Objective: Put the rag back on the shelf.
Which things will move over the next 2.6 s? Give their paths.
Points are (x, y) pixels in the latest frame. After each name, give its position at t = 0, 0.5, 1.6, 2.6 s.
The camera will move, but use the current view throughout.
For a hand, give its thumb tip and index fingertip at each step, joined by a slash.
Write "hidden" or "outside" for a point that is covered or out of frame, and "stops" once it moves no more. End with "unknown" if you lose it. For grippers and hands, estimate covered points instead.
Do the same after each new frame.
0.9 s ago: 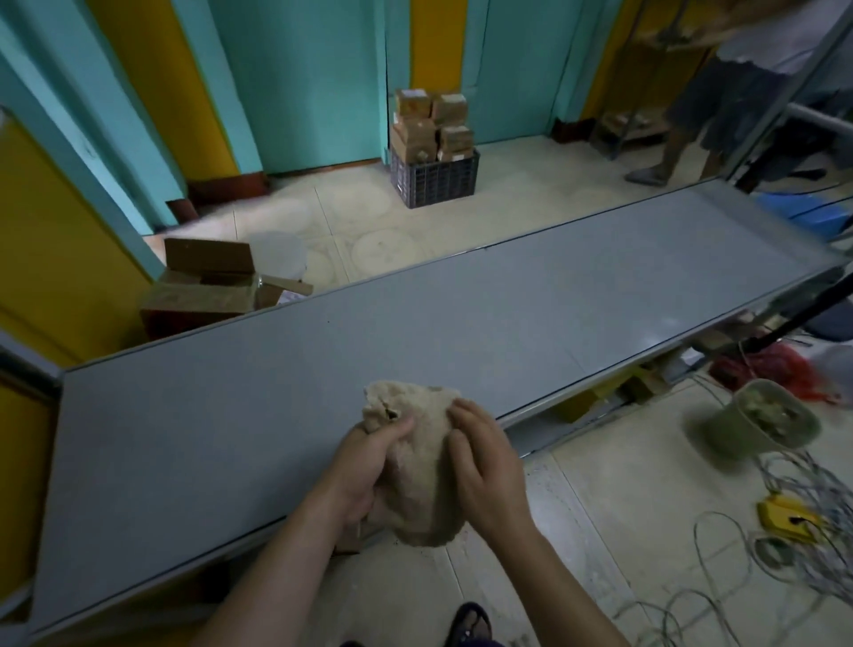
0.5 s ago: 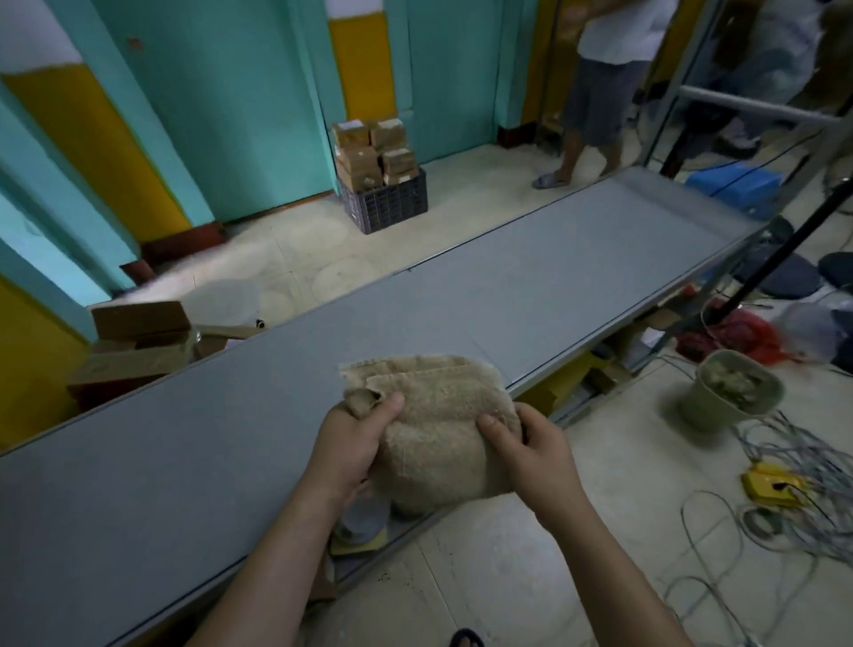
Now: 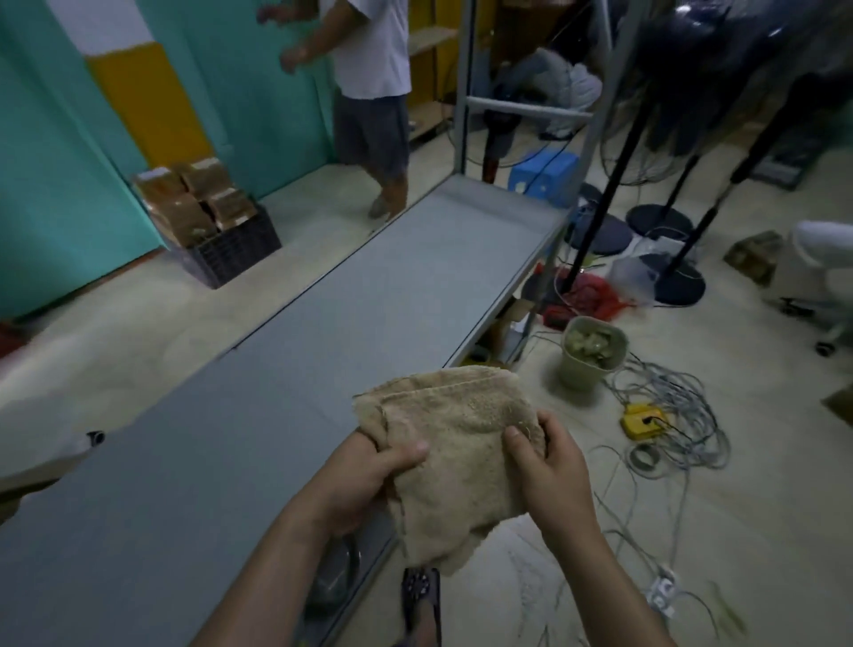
beige folded rag: (450, 460) (522, 303) (559, 123) (550, 116)
left hand: (429, 445)/(430, 427) (494, 281)/(489, 274) (529, 130)/(530, 113) (542, 136)/(539, 109)
right hand: (509, 430)/(510, 418) (577, 308)/(593, 274) (585, 143)/(593, 115) (564, 126)/(568, 108)

